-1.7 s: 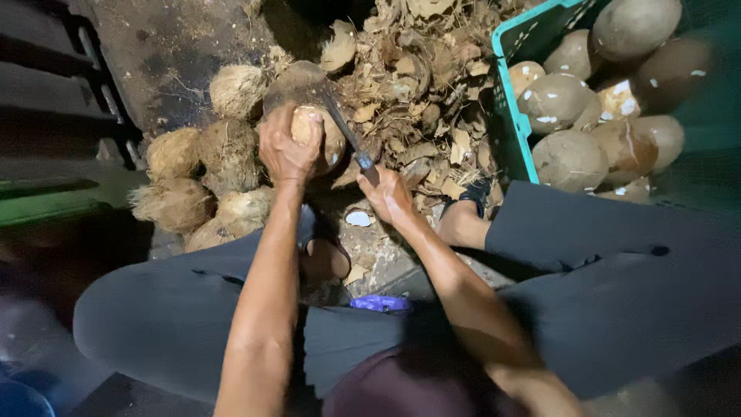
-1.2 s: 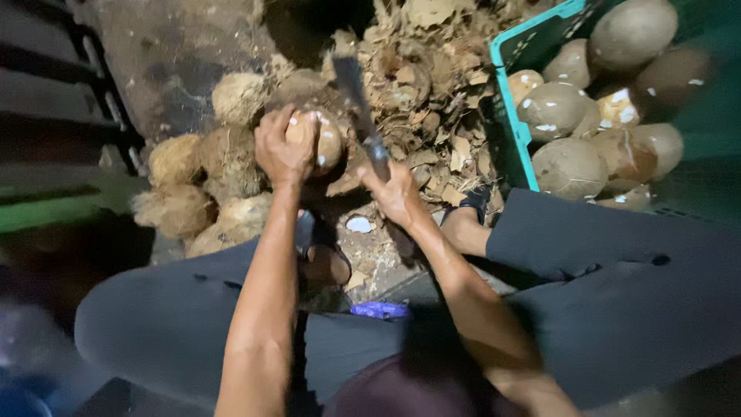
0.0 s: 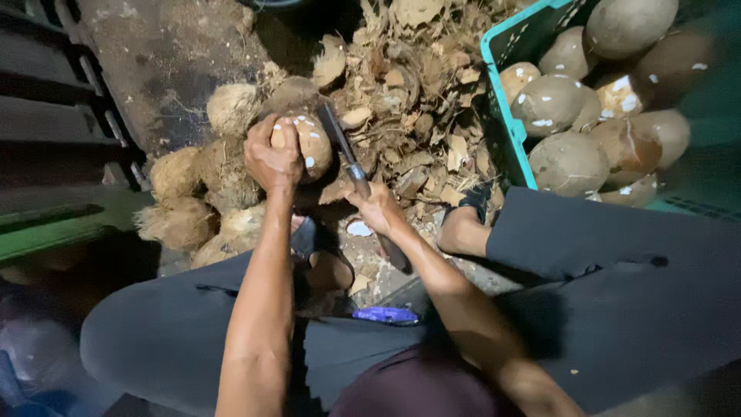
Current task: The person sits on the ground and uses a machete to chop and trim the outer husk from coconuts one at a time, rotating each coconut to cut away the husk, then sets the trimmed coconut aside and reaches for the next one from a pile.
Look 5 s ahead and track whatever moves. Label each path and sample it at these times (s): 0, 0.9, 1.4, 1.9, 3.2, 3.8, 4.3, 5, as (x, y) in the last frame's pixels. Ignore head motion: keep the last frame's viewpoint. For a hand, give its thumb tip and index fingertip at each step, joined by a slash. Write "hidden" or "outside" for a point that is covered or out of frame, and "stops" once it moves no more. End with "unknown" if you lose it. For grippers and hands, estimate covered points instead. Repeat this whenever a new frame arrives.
brown shelled coconut with white spots: (303, 146) (311, 150) (314, 153) (314, 152) (300, 155) (297, 156) stops
machete: (344, 148) (342, 115) (349, 114) (362, 101) (347, 127) (346, 123) (342, 114) (355, 126)
left hand: (289, 119)/(276, 115) (290, 116)/(282, 118) (297, 122)/(287, 121) (298, 121)/(289, 120) (273, 124)/(267, 128) (268, 125)/(265, 131) (267, 132)/(267, 133) (308, 144)/(267, 131)
right hand: (340, 190)/(340, 190) (355, 173)/(366, 186) (357, 170)/(372, 185) (361, 168)/(375, 183) (355, 177)/(367, 190) (347, 175)/(360, 189) (346, 174)/(361, 186) (363, 179)/(378, 187)

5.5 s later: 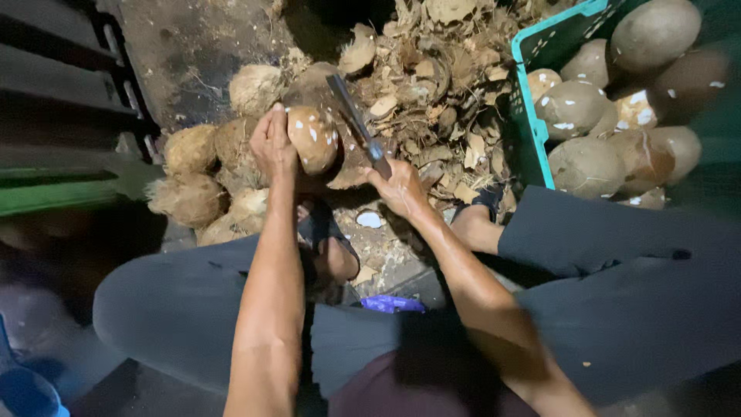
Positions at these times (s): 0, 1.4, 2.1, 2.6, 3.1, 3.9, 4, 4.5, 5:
brown shelled coconut with white spots: (308, 139) (323, 134) (304, 147) (323, 135) (328, 139) (318, 136) (319, 138) (323, 139) (312, 135)
machete: (359, 125) (349, 130) (368, 129) (360, 141) (361, 135) (362, 124) (359, 139) (358, 139) (369, 115)
left hand: (278, 108)/(282, 112) (301, 106)/(295, 106) (288, 126)/(275, 120) (307, 100)/(296, 103) (326, 110)/(305, 106) (305, 107)/(287, 106) (311, 108)/(288, 104) (326, 119)/(303, 106) (323, 123)/(287, 93)

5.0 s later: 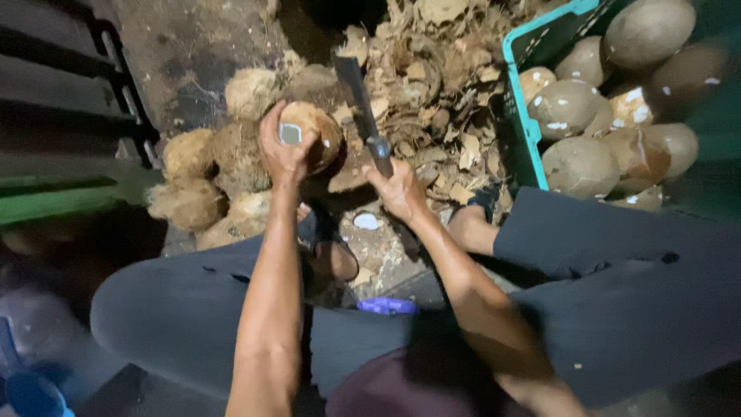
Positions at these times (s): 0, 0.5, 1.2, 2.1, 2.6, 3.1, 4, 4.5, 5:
machete: (365, 116) (353, 119) (356, 122) (349, 133) (354, 136) (349, 134) (371, 116) (369, 117) (364, 113)
left hand: (319, 125)/(284, 96) (311, 115)/(289, 106) (321, 128)/(281, 99) (308, 118)/(294, 107) (314, 122)/(299, 109) (303, 133)/(274, 108) (300, 116)/(289, 103) (305, 115)/(275, 88) (295, 102)/(286, 105)
right hand: (365, 171)/(378, 185) (363, 171)/(369, 182) (361, 172)/(376, 184) (362, 180)/(376, 190) (359, 177)/(364, 172) (361, 187)/(373, 194) (375, 163)/(386, 177) (370, 166)/(389, 181) (370, 165)/(381, 177)

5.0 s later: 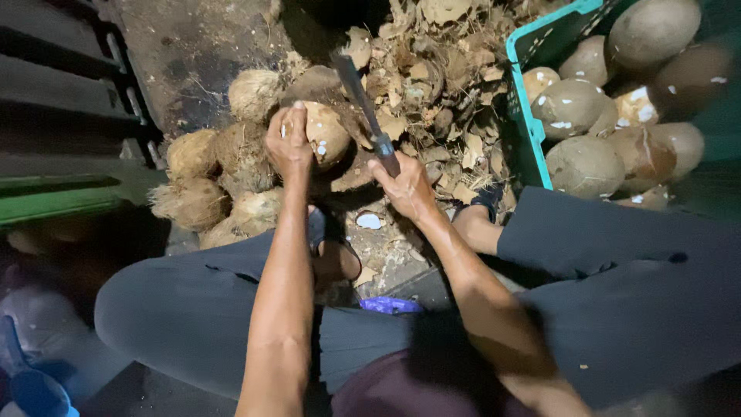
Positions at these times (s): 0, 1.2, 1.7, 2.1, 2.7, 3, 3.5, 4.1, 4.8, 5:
brown shelled coconut with white spots: (318, 134) (304, 145) (322, 88) (581, 81) (651, 97) stops
machete: (367, 114) (351, 141) (358, 159) (350, 141) (362, 132) (388, 124) (374, 123) (364, 136) (384, 109) (378, 132)
small white coconut piece: (369, 220) (369, 220) (369, 220) (369, 220) (369, 220) (369, 220) (369, 220) (380, 229) (336, 134) (337, 157)
left hand: (297, 102)/(289, 106) (289, 117)/(291, 118) (300, 61)/(294, 53) (571, 55)/(542, 21) (369, 215)/(378, 222) (381, 227)/(373, 198) (384, 233)/(370, 208) (390, 232)/(381, 226) (334, 132)/(337, 113) (343, 150)/(339, 132)
right hand: (372, 165)/(383, 177) (358, 183)/(370, 188) (344, 179)/(357, 186) (347, 177)/(358, 189) (375, 176)/(387, 176) (400, 167)/(415, 174) (391, 164)/(403, 163) (379, 174)/(395, 171) (391, 160)/(401, 166) (376, 173)/(395, 179)

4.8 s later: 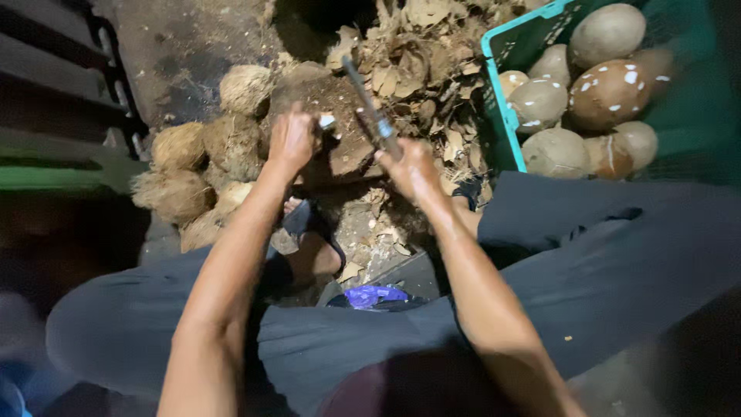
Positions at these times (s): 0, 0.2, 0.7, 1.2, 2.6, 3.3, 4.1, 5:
machete: (370, 107) (365, 130) (371, 124) (355, 121) (354, 134) (355, 138) (336, 155) (337, 154)
small white coconut piece: (326, 120) (327, 141) (325, 136) (326, 122) (316, 147) (314, 137) (304, 152) (305, 148)
left hand: (321, 130)/(325, 113) (331, 148)/(327, 131) (324, 133)/(317, 121) (317, 135)/(325, 118) (318, 133)/(322, 151) (324, 143)/(306, 129) (286, 141)/(286, 140) (305, 150)/(301, 143)
right hand: (377, 155)/(387, 162) (362, 169)/(380, 176) (368, 166)/(384, 174) (364, 168)/(380, 176) (362, 175)/(376, 173) (365, 177)/(379, 181) (348, 191)/(365, 188) (352, 192)/(370, 192)

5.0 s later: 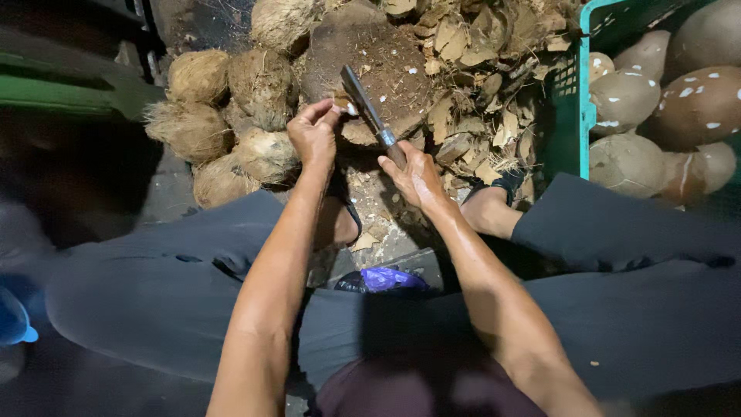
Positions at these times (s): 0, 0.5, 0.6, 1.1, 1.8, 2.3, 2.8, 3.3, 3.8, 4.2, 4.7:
machete: (370, 114) (373, 102) (371, 104) (371, 110) (366, 110) (367, 110) (367, 109) (370, 107) (372, 110) (385, 94) (380, 103)
left hand: (336, 102)/(332, 93) (341, 99)/(341, 93) (342, 98)/(342, 93) (345, 96)/(344, 92) (342, 96)/(341, 91) (343, 94)/(343, 89) (343, 92)/(343, 87) (343, 92)/(341, 85) (342, 93)/(339, 88) (339, 90)/(338, 84) (346, 86)/(346, 80)
right hand: (380, 159)/(399, 162) (387, 150)/(400, 145) (386, 149)/(396, 147) (379, 148)/(390, 153) (376, 148)/(381, 151) (374, 145)/(380, 143) (374, 146)/(379, 143) (377, 147)/(381, 147) (390, 132)/(381, 131) (378, 139)/(399, 149) (384, 149)/(401, 155)

